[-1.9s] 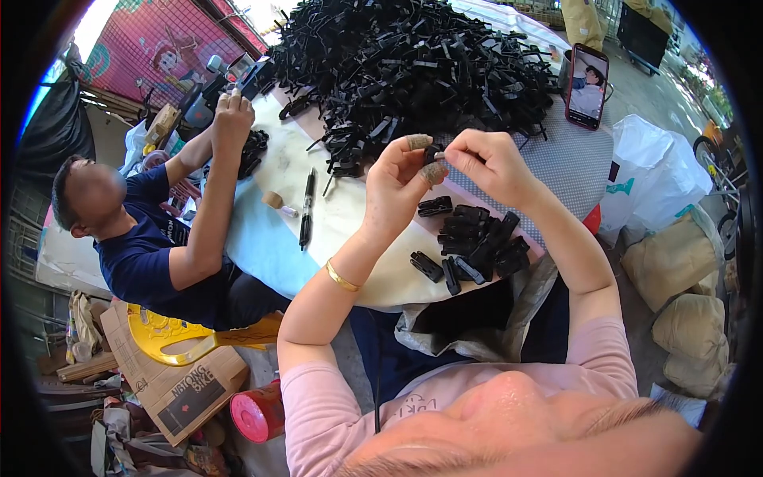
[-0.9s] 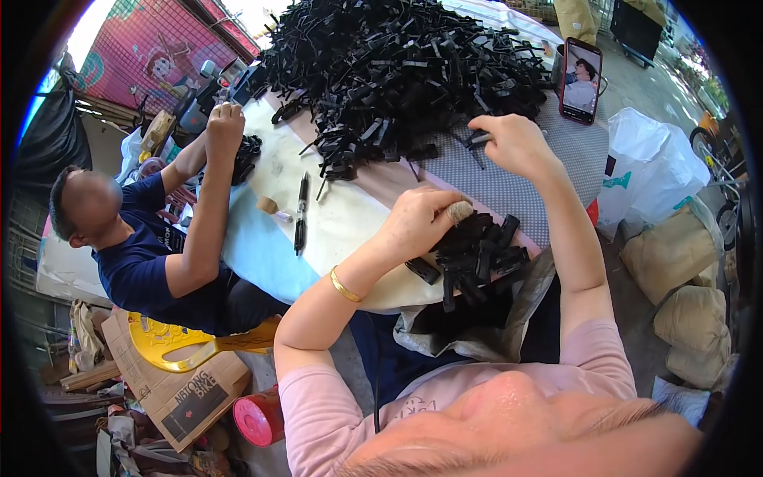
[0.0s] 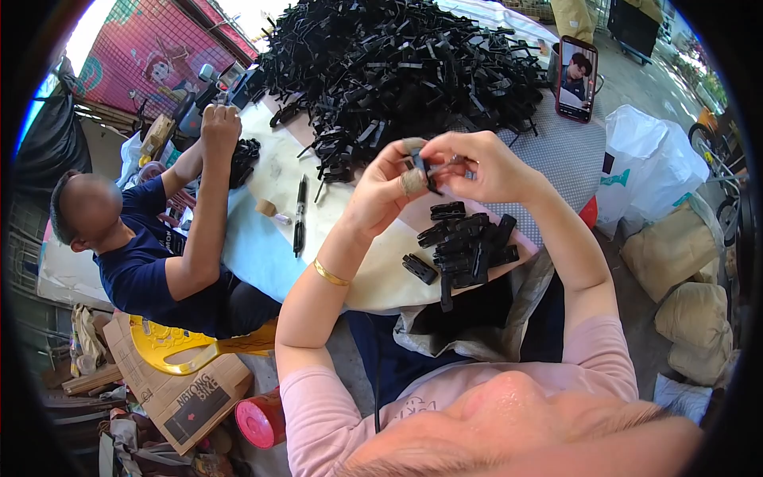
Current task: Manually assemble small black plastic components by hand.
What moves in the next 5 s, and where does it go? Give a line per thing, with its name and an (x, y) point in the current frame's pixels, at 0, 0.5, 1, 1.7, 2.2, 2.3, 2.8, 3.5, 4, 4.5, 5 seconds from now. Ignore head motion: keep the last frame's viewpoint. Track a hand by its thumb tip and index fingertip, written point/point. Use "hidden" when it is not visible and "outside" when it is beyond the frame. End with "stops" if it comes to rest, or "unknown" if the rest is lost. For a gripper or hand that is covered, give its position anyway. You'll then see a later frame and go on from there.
black plastic clip: (423, 171) (418, 157) (419, 165) (412, 161) (418, 160) (413, 159) (412, 161) (454, 208) (448, 206) stops
black plastic clip: hidden hidden hidden hidden hidden hidden hidden hidden (402, 138) (400, 145) (415, 152)
thin metal pick tool: (446, 166) (426, 163) (436, 160) (451, 156) (432, 163) (427, 162) (455, 133) (484, 105) (438, 154) (435, 143) (420, 157)
left hand: (416, 173)/(422, 146) (429, 171)/(412, 149) (416, 173)/(410, 162) (399, 156)/(412, 134) (432, 174)/(427, 146) (427, 170)/(421, 143) (426, 173)/(419, 152) (449, 211)/(461, 186) (406, 155)/(408, 133) (410, 162)/(397, 131) (420, 167)/(412, 150)
right hand: (448, 174)/(431, 159) (435, 160)/(432, 165) (429, 162)/(429, 173) (437, 166)/(445, 156) (428, 157)/(433, 160) (430, 155)/(427, 160) (430, 162)/(425, 167) (475, 110)/(484, 105) (430, 166)/(429, 160) (443, 146)/(434, 147) (431, 158)/(427, 161)

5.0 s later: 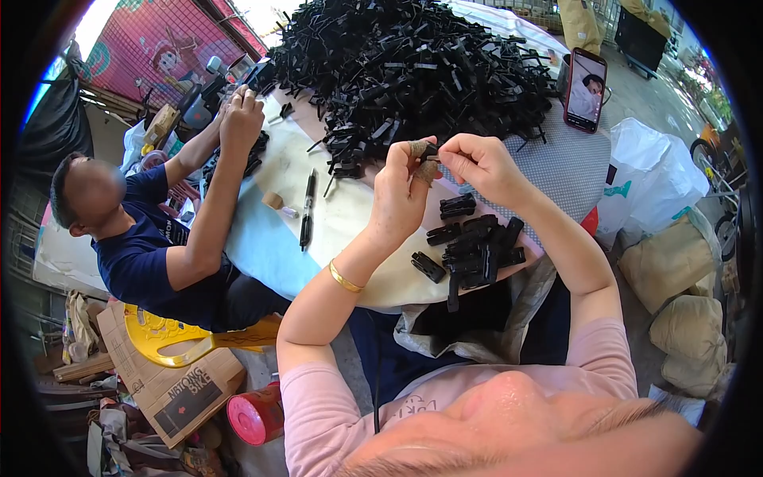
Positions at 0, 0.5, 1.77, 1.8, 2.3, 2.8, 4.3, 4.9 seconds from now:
black plastic clip: (429, 151) (432, 164) (429, 155) (429, 155) (425, 167) (465, 212) stops
black plastic clip: hidden hidden hidden hidden hidden (477, 159) (422, 167) (457, 165)
thin metal pick tool: (433, 157) hidden (438, 163) (438, 162) hidden hidden hidden (470, 142)
left hand: (432, 167)/(425, 149) (426, 171)/(424, 159) (436, 170)/(431, 142) (437, 170)/(431, 142) (437, 171)/(426, 156) (461, 205)/(461, 180) (431, 168)/(421, 153) (445, 202)/(442, 140)
right hand: (444, 159)/(439, 161) (442, 166)/(440, 174) (444, 155)/(436, 162) (444, 155)/(436, 162) (442, 161)/(437, 170) (488, 155)/(474, 146) (441, 163)/(434, 168) (459, 154)/(454, 151)

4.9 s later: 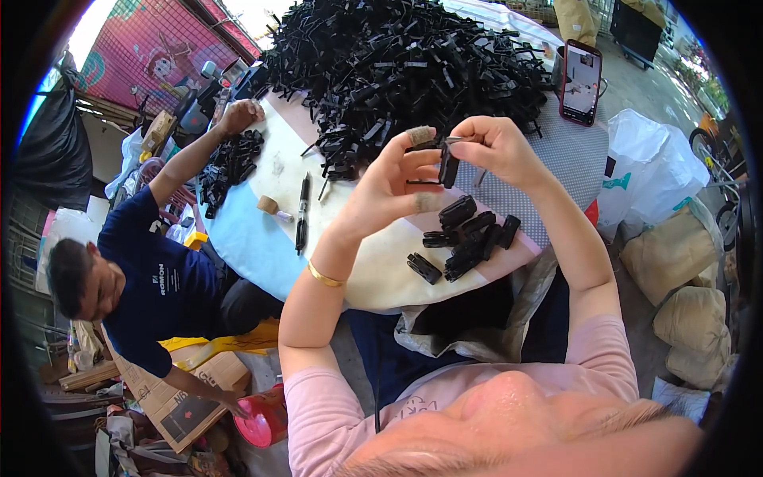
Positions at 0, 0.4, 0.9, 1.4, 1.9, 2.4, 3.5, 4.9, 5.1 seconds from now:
black plastic clip: (448, 165) (440, 180) (421, 159) (426, 153) (454, 214) stops
black plastic clip: hidden hidden hidden hidden hidden (445, 132) (406, 138) (398, 147) (420, 159)
thin metal pick tool: (461, 140) (452, 161) (429, 162) (443, 147) (456, 132) (468, 119) hidden (431, 142) (427, 140)
left hand: (437, 202)/(432, 139) (441, 198)/(436, 181) (431, 167)/(420, 153) (436, 167)/(425, 156) (457, 203)/(455, 196) (416, 150)/(426, 144) (411, 158)/(397, 132) (386, 144)/(396, 125) (416, 158)/(422, 135)
right hand: (450, 153)/(446, 149) (444, 172)/(435, 166) (440, 160)/(436, 163) (442, 149)/(442, 152) (485, 135)/(484, 127) (465, 130)/(468, 120) (418, 141)/(416, 144) (420, 156)/(421, 142) (418, 153)/(423, 143)

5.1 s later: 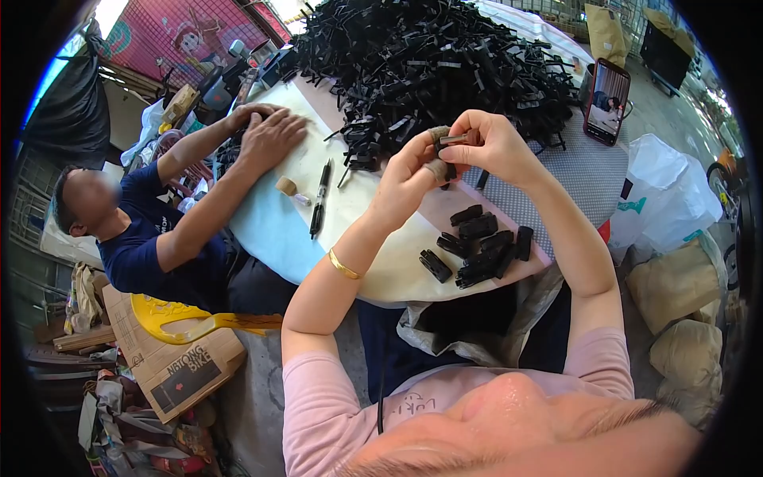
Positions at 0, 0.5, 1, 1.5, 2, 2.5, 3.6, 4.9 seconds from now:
black plastic clip: (446, 157) (426, 142) (437, 156) hidden hidden hidden hidden hidden
black plastic clip: hidden hidden hidden (453, 134) (419, 137) (420, 150) (440, 146) hidden
black plastic clip: hidden hidden hidden hidden hidden hidden (471, 159) (440, 166)
left hand: (442, 156)/(450, 135) (437, 153)/(430, 133) (453, 168)/(436, 148) (469, 203)/(461, 161) (434, 152)/(423, 120) (431, 155)/(425, 137) (440, 157)/(438, 153) (430, 177)/(441, 153)
right hand: (445, 151)/(450, 142) (442, 141)/(436, 149) (453, 133)/(447, 136) (445, 147)/(444, 133) (448, 128)/(438, 135) (437, 148)/(430, 153) (452, 146)/(446, 142) (452, 163)/(454, 155)

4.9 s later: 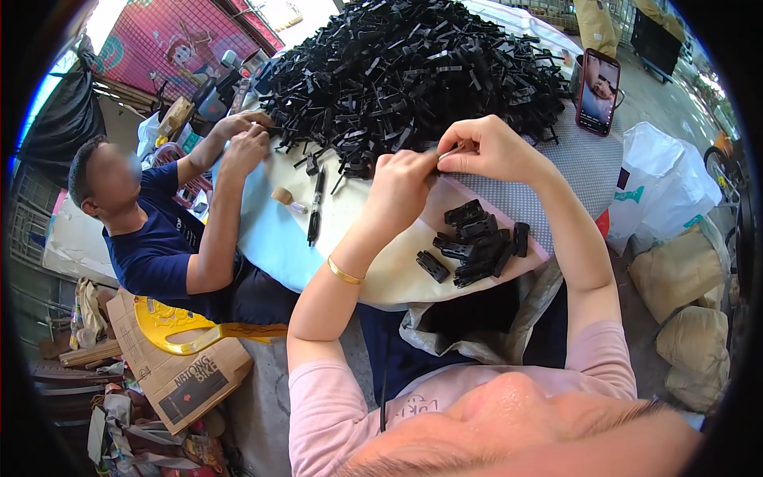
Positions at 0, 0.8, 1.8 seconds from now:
black plastic clip: (434, 167) (431, 148) (409, 143)
left hand: (424, 178)/(434, 154) (428, 162)/(424, 137) (401, 138)/(406, 126)
right hand: (445, 163)/(447, 155) (437, 147)/(441, 147) (444, 155)/(444, 142)

